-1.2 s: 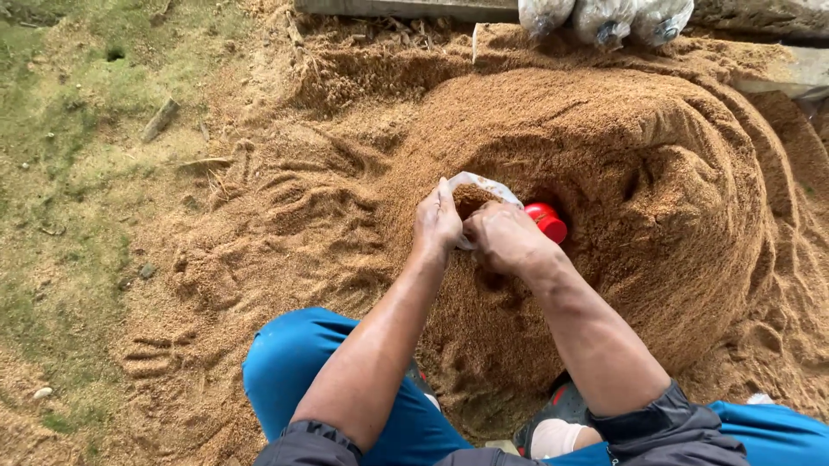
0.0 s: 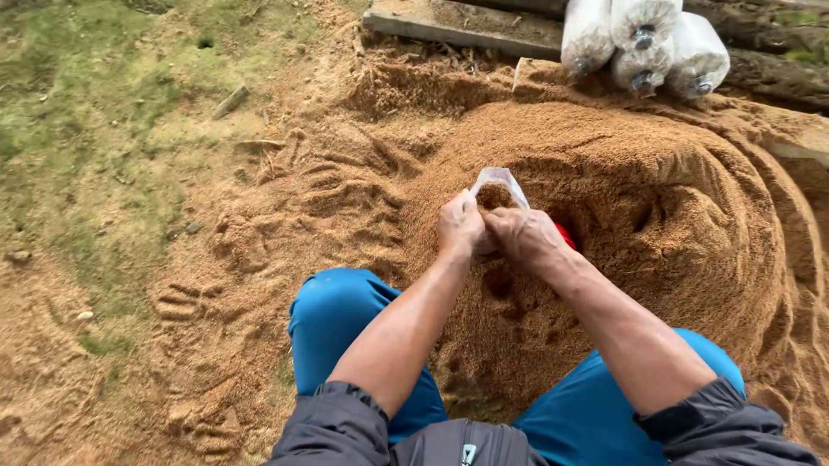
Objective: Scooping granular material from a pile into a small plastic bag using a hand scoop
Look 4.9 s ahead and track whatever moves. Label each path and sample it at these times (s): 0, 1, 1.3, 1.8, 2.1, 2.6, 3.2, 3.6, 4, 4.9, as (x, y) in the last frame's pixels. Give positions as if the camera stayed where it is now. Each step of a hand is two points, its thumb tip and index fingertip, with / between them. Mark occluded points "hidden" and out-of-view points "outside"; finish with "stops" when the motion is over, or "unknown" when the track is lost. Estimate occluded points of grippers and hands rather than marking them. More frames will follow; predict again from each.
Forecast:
red plastic scoop: (563, 237) (563, 237) (563, 237) (563, 237) (563, 237) (563, 237) (563, 237) (563, 237) (563, 237) (541, 248)
left hand: (470, 206)/(473, 201) (485, 196)/(488, 201) (488, 195)/(467, 183) (480, 190)/(485, 189) (476, 188)/(481, 189) (474, 195)/(483, 199) (483, 207)/(454, 197) (462, 190)/(472, 191) (467, 196)/(475, 193) (464, 182)/(456, 195)
right hand: (493, 227)/(491, 232) (511, 250)/(500, 208) (504, 240)/(502, 233) (505, 258)/(487, 212) (510, 245)/(499, 228) (492, 260)/(475, 222) (493, 251)/(485, 223) (488, 246)/(483, 230) (497, 257)/(486, 214) (550, 272)/(554, 242)

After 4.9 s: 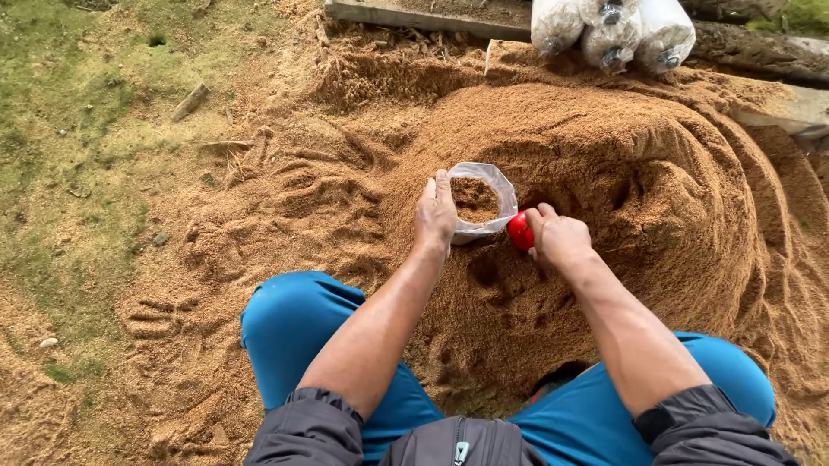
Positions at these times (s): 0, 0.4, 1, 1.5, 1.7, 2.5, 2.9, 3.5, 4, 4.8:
red plastic scoop: (522, 230) (522, 243) (504, 271) (519, 248) (529, 236) (498, 213) (481, 199) (543, 186) (500, 240) (500, 240)
left hand: (439, 169)/(432, 183) (448, 173)/(436, 184) (456, 175)/(438, 185) (463, 192)/(439, 181) (456, 188)/(440, 178) (450, 182)/(447, 171) (450, 189)/(453, 174) (462, 201)/(437, 189) (439, 190)/(438, 178) (439, 182)/(436, 172)
right hand: (533, 254)/(535, 223) (521, 263)/(531, 224) (497, 291)/(512, 261) (522, 273)/(532, 251) (538, 257)/(545, 242) (512, 233)/(505, 190) (499, 228)/(505, 165) (573, 199)/(579, 179) (517, 212)/(526, 186) (496, 195)/(490, 194)

